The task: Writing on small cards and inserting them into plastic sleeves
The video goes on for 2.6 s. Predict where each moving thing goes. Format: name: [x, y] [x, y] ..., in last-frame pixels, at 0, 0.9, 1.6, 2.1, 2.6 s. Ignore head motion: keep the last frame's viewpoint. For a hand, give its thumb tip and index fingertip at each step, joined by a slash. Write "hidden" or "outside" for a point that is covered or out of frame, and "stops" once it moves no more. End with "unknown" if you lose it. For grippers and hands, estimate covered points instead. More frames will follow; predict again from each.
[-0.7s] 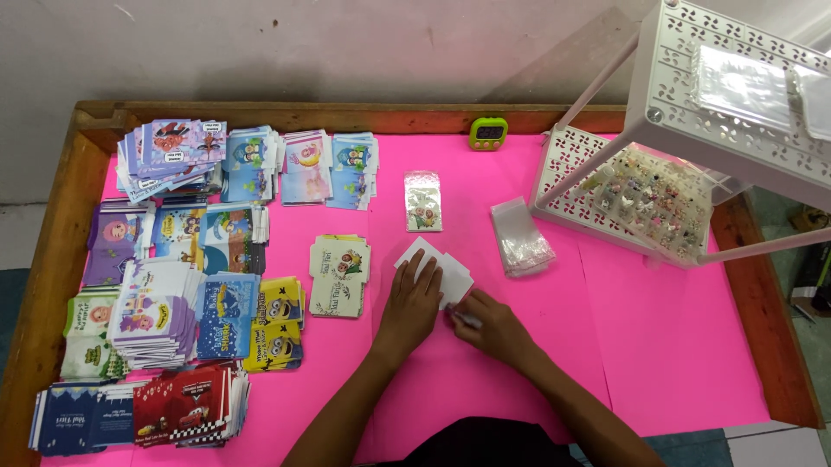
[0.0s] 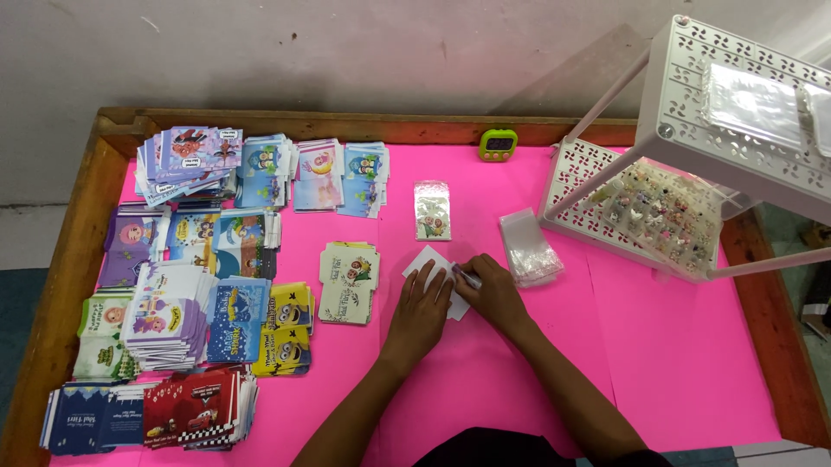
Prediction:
silver pen: [467, 276] [485, 310] [468, 273] [465, 270] [465, 335]
left hand: [448, 301]/[450, 280] [446, 300]/[449, 281] [448, 299]/[445, 274] [447, 297]/[438, 269] [445, 299]/[438, 269]
right hand: [458, 275]/[464, 271] [473, 311]/[477, 302] [455, 272]/[463, 267] [452, 270]/[460, 266] [455, 334]/[456, 327]

